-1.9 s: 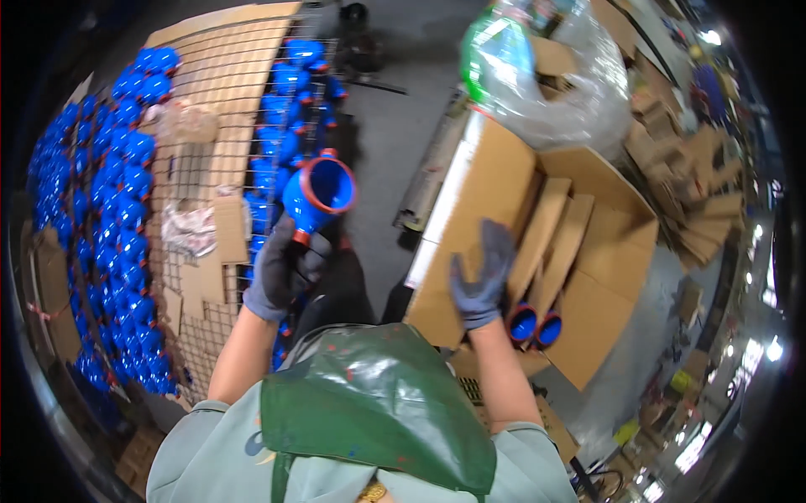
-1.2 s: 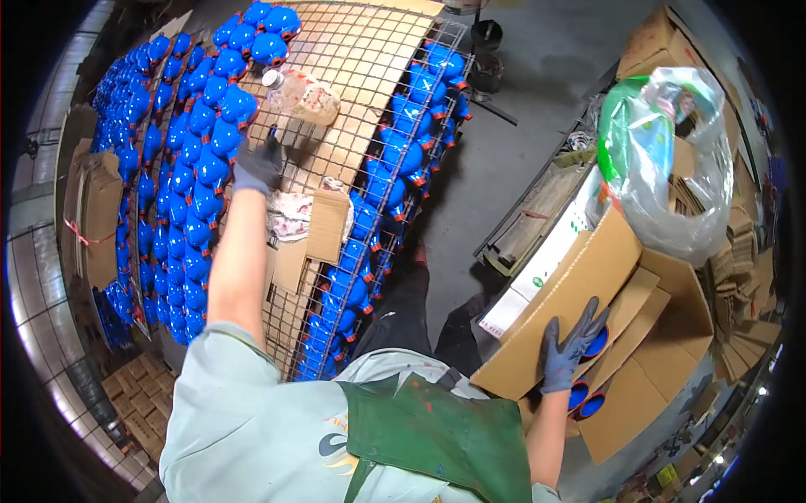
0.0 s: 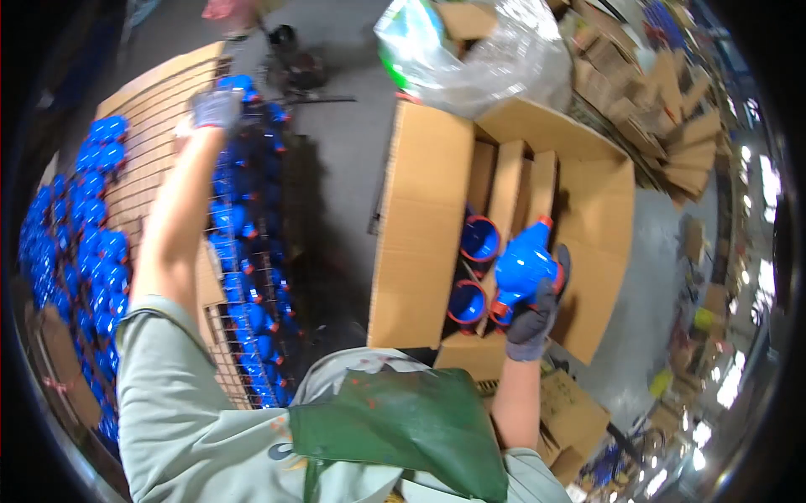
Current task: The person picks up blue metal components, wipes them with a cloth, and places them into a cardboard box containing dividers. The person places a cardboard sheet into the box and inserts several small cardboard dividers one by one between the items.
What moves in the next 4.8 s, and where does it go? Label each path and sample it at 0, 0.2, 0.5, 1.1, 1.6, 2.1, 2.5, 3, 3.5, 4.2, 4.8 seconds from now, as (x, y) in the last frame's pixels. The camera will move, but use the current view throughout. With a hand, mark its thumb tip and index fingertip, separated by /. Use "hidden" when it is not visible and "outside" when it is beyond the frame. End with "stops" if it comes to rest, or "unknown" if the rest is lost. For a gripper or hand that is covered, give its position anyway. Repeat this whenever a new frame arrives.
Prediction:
blue metal component: (525, 268) (499, 275) (481, 273) (424, 266) (371, 268) (323, 278) (300, 348) (324, 342) (315, 337) (301, 336) (310, 327)
clear plastic bottle: (186, 130) (199, 136) (154, 169) (159, 207) (159, 206) (159, 206) (159, 206) (159, 206) (159, 206) (157, 208) (143, 249)
stained white cloth: (180, 277) (180, 277) (180, 277) (180, 277) (180, 277) (98, 312) (200, 339) (224, 357) (221, 344) (128, 217) (217, 279)
left hand: (243, 103)/(238, 91) (203, 139)/(176, 115) (148, 170)/(133, 168) (177, 225)/(152, 214) (167, 273)/(160, 256) (116, 296)/(118, 292) (205, 306)/(203, 311) (231, 315)/(238, 323) (236, 312)/(245, 310) (142, 195)/(125, 194) (159, 271)/(164, 250)
right hand: (540, 282)/(554, 249) (513, 295)/(544, 258) (502, 291)/(524, 245) (447, 284)/(454, 230) (381, 277)/(393, 224) (297, 311)/(290, 250) (274, 394)/(232, 337) (309, 389)/(266, 328) (306, 371)/(268, 314) (292, 345)/(274, 298) (322, 330)/(308, 282)

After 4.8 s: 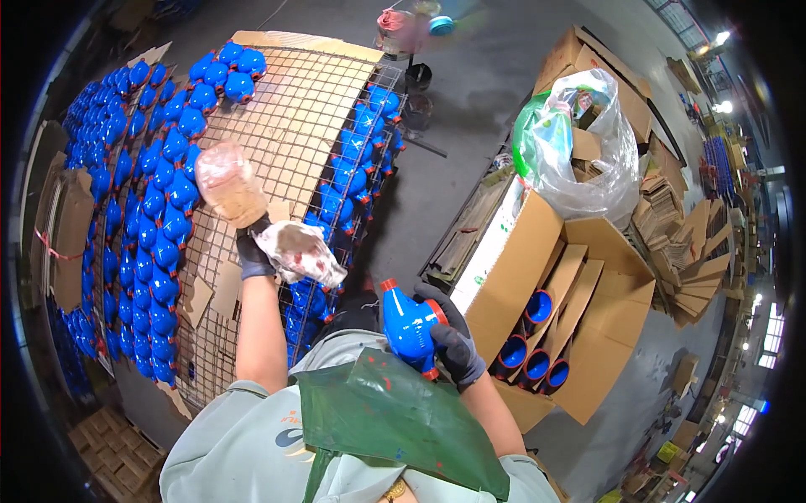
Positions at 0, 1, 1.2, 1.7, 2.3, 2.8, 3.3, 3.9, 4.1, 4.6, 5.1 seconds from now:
blue metal component: (411, 327) (452, 287) (453, 286) (455, 288) (590, 315) (563, 325) stops
blue metal component: (195, 161) (195, 161) (195, 161) (195, 161) (195, 161) (195, 161) (269, 213) (630, 341) (598, 328) hidden hidden
clear plastic bottle: (230, 184) (268, 146) stops
stained white cloth: (300, 251) (428, 312) (392, 286) (398, 283) (247, 305) (229, 314) (229, 314) (229, 314) (229, 314) (229, 314) (225, 324)
stack of small cardboard dividers: (277, 214) (277, 214) (277, 214) (277, 214) (277, 214) (277, 214) (277, 214) (277, 214) (277, 214) (268, 223) (256, 274)
left hand: (236, 213)/(251, 197) (408, 341)/(434, 312) (413, 336)/(442, 315) (418, 333)/(446, 314) (255, 272)/(244, 262) (210, 191)/(214, 199) (253, 225)/(265, 246) (578, 367)/(595, 353) (553, 365)/(567, 355) (288, 236)/(260, 218) (240, 352)/(229, 331)
right hand: (436, 331)/(422, 291) (466, 305)/(487, 260) (470, 301)/(488, 259) (474, 296)/(483, 264) (577, 319)/(603, 305) (523, 304)/(540, 283) (515, 309)/(536, 287) (614, 339)/(638, 331) (579, 330)/(595, 316) (581, 320)/(582, 321) (522, 300)/(525, 287)

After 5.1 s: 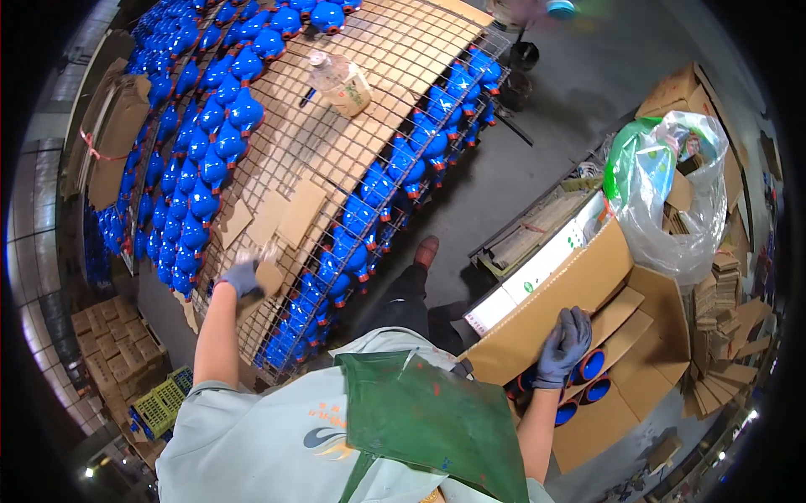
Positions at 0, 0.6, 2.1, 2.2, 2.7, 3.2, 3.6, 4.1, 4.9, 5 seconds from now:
stained white cloth: (252, 260) (264, 203) stops
stack of small cardboard dividers: (301, 213) (318, 207) (369, 159) (472, 264) (539, 396) (572, 379) (553, 391) (566, 394) (496, 280) (388, 227)
small cardboard divider: hidden hidden hidden hidden hidden (575, 386) (609, 345) (620, 358) hidden hidden
left hand: (263, 287)/(258, 263) (313, 222)/(303, 182) (340, 170)/(350, 125) (464, 280)/(480, 194) (612, 334)/(614, 329) (599, 372)/(603, 358) (609, 334)/(614, 334) (591, 383)/(599, 372) (482, 289)/(489, 242) (386, 230)/(382, 193)
right hand: (564, 327)/(572, 314) (555, 323)/(566, 310) (550, 317)/(567, 284) (551, 320)/(532, 263) (554, 416)/(562, 384) (572, 395)/(575, 374) (561, 405)/(566, 389) (566, 403)/(570, 392) (585, 336)/(604, 316) (567, 306)/(592, 289)

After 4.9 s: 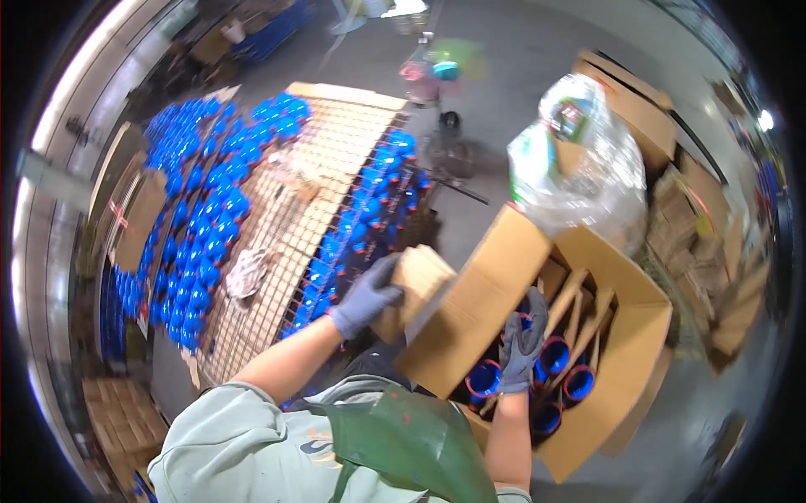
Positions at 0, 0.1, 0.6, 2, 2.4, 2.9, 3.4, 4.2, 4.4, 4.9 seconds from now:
blue metal component: (234, 204) (234, 204) (243, 205) (551, 289) stops
blue metal component: (224, 227) (224, 227) (224, 227) (224, 227) (250, 236) (584, 330) (576, 306) (582, 315) stops
blue metal component: (215, 247) (215, 247) (215, 247) (215, 247) (215, 247) (215, 247) (215, 247) (260, 228) (384, 252) (629, 327)
stack of small cardboard dividers: (413, 289) (335, 273) (283, 260) stops
left hand: (398, 296)/(400, 260) (331, 273)/(328, 250) (246, 217)/(244, 222) (244, 257)/(243, 255) (240, 245)/(245, 248) (526, 343)/(555, 323) (392, 289)/(398, 269) (242, 240)/(257, 249) (360, 267)/(379, 267) (586, 384)/(608, 367)
right hand: (515, 317)/(531, 295) (495, 301)/(513, 278) (503, 306)/(515, 284) (509, 291)/(524, 263) (506, 290)/(524, 264) (601, 341)/(609, 325) (566, 312)/(586, 291) (502, 318)/(524, 297) (484, 316)/(520, 295) (611, 335)/(639, 314)

